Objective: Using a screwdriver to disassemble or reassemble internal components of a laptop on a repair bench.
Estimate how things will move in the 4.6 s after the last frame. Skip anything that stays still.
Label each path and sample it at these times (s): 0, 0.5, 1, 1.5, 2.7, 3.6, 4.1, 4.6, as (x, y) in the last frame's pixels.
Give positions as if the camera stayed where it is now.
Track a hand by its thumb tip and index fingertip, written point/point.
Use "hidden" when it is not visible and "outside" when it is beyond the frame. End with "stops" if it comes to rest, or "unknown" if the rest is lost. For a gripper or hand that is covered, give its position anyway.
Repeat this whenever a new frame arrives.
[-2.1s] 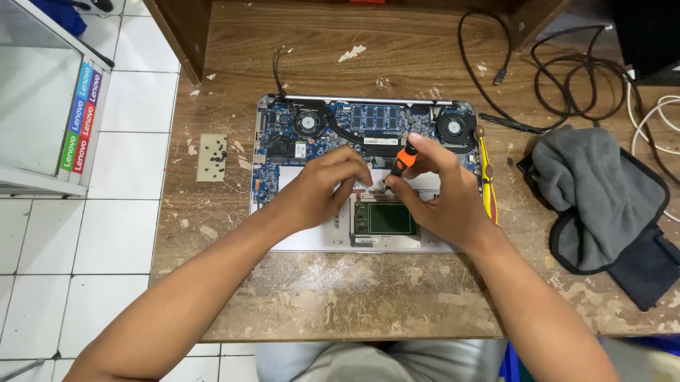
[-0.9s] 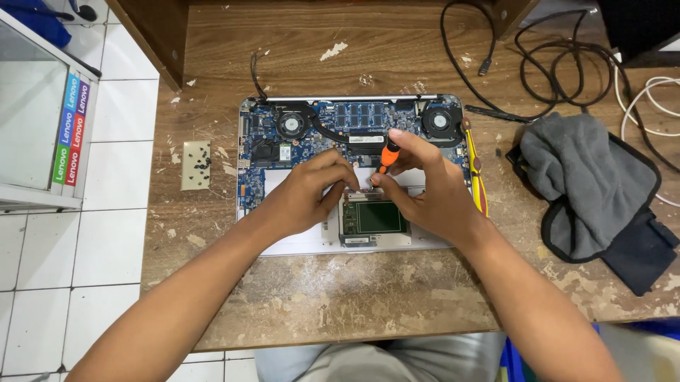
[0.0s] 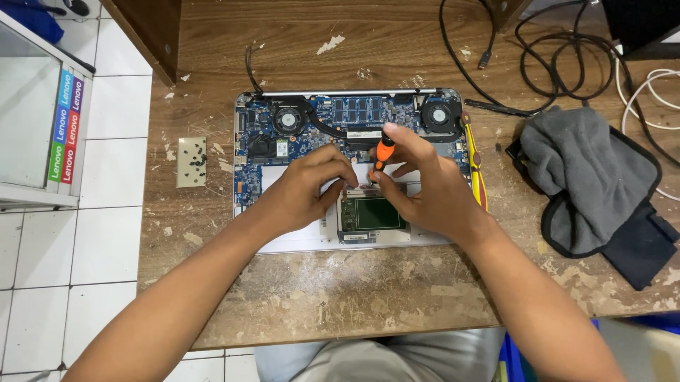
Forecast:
orange and black screwdriver: (384, 153) (378, 158) (360, 157) (356, 158) (345, 168) (344, 167) stops
left hand: (340, 183)/(352, 187) (333, 176)/(351, 180) (330, 166)/(342, 152) (328, 169)/(346, 154) (321, 173)/(346, 161) (329, 168)/(337, 123) (336, 172)/(335, 131) (337, 176)/(343, 138)
right hand: (379, 176)/(389, 127) (366, 176)/(398, 129) (351, 177)/(376, 131) (348, 173)/(370, 128) (343, 183)/(349, 149) (341, 186)/(345, 151) (346, 184)/(339, 149) (353, 179)/(344, 142)

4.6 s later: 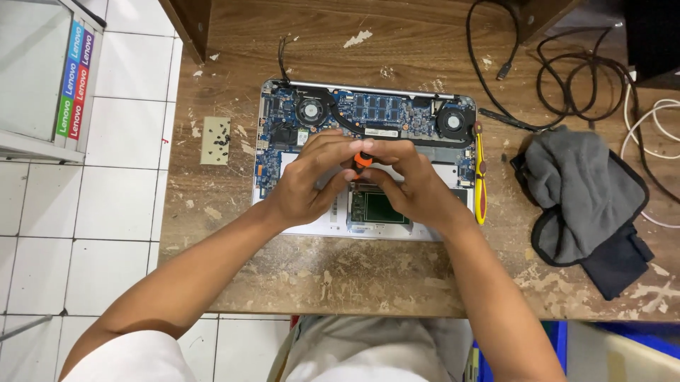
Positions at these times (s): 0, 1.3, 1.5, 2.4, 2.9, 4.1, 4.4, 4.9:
left hand: (355, 174)/(365, 141) (367, 172)/(365, 158) (376, 184)/(365, 168) (378, 173)/(380, 150) (363, 165)/(369, 143) (373, 177)/(367, 157) (354, 164)/(365, 150) (360, 167)/(373, 148)
right hand: (368, 176)/(364, 144) (346, 179)/(354, 152) (340, 182)/(357, 175) (351, 189)/(352, 155) (350, 188)/(347, 163) (354, 188)/(350, 165) (357, 177)/(341, 164) (357, 175)/(342, 160)

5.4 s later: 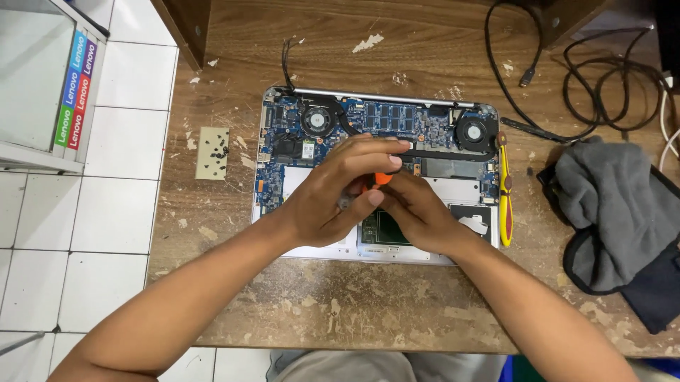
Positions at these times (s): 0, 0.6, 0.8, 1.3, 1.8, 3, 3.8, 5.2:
orange and black screwdriver: (381, 178) (383, 178) (389, 187) (391, 188) (390, 192) (384, 176) (395, 193) (376, 188)
left hand: (382, 197)/(403, 164) (381, 199)/(404, 163) (387, 213)/(414, 177) (388, 218)/(413, 180) (389, 222)/(414, 184) (372, 193)/(401, 163) (420, 215)/(420, 186) (396, 202)/(394, 178)
right hand: (376, 194)/(356, 184) (374, 197)/(360, 177) (372, 201)/(365, 184) (374, 202)/(369, 185) (375, 202)/(365, 186) (375, 194)/(360, 179) (375, 197)/(381, 188) (366, 199)/(369, 185)

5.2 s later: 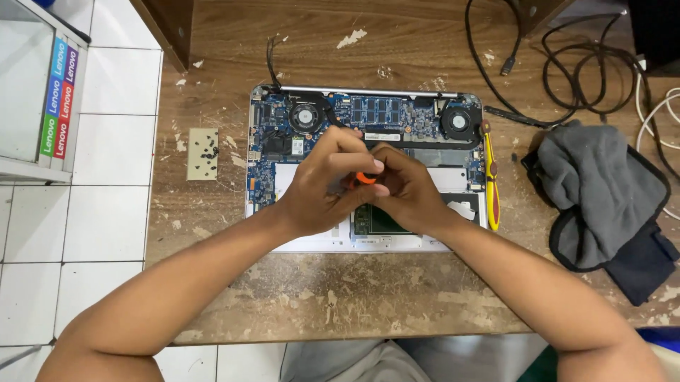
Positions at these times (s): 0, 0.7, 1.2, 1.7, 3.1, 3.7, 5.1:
orange and black screwdriver: (365, 178) (368, 168) (368, 166) (375, 172) (376, 156) stops
opened silver laptop with exposed motherboard: (365, 170) (365, 170) (365, 170) (367, 160) stops
left hand: (385, 190)/(382, 167) (372, 174)/(386, 153) (368, 174)/(388, 153) (380, 186)/(393, 162) (368, 171)/(391, 140) stops
right hand: (357, 190)/(359, 176) (362, 184)/(347, 177) (361, 180)/(342, 172) (363, 180)/(364, 164) (369, 175)/(356, 166) (362, 176)/(365, 158) (359, 176)/(360, 139)

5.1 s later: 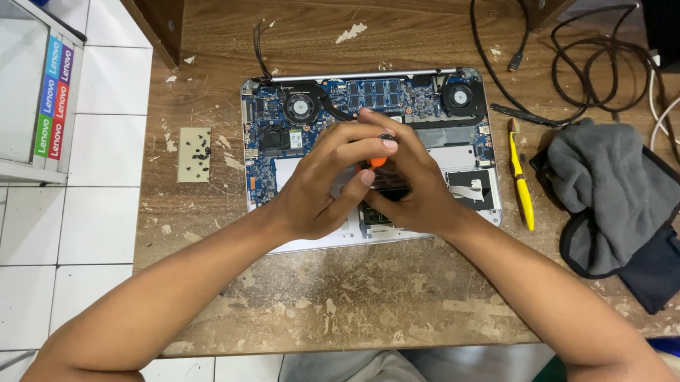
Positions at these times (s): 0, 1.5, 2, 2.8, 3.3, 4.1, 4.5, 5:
orange and black screwdriver: (377, 160) (372, 159) (370, 151) stops
left hand: (370, 175)/(393, 145) (385, 179)/(384, 145) (374, 169)/(382, 133) (372, 169)/(383, 132) (363, 165)/(388, 130) (365, 162)/(388, 121) (366, 166)/(388, 126) (362, 158)/(389, 129)
right hand: (358, 179)/(360, 139) (364, 174)/(355, 160) (370, 172)/(345, 159) (373, 168)/(348, 154) (370, 168)/(352, 158) (366, 172)/(350, 154) (370, 167)/(351, 160) (373, 170)/(352, 160)

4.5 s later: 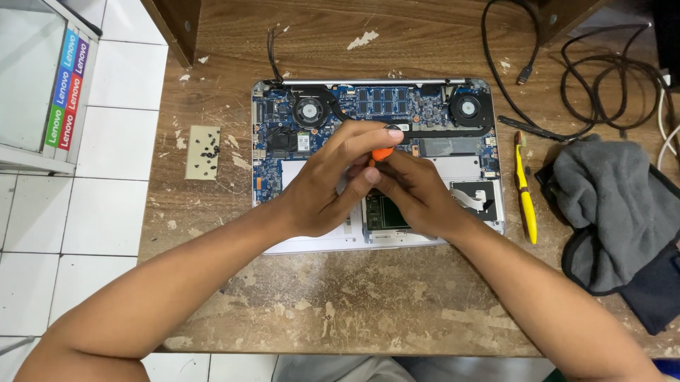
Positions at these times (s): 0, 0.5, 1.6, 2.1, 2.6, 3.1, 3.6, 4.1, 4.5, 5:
orange and black screwdriver: (382, 153) (381, 157) (380, 170) (381, 163) (382, 163) (384, 162) (386, 161) (382, 169) (379, 164) (380, 161)
left hand: (372, 172)/(396, 134) (369, 164)/(397, 138) (385, 188)/(391, 155) (377, 180)/(398, 146) (376, 180)/(400, 145) (375, 182)/(399, 144) (374, 177)/(400, 144) (386, 182)/(396, 156) (382, 180)/(393, 148) (379, 173)/(397, 144)
right hand: (376, 174)/(357, 165) (378, 177)/(358, 165) (374, 184)/(369, 171) (369, 181)/(362, 155) (371, 187)/(363, 172) (376, 177)/(366, 168) (373, 185)/(365, 162) (370, 181)/(359, 166) (378, 179)/(359, 168) (375, 179)/(354, 167)

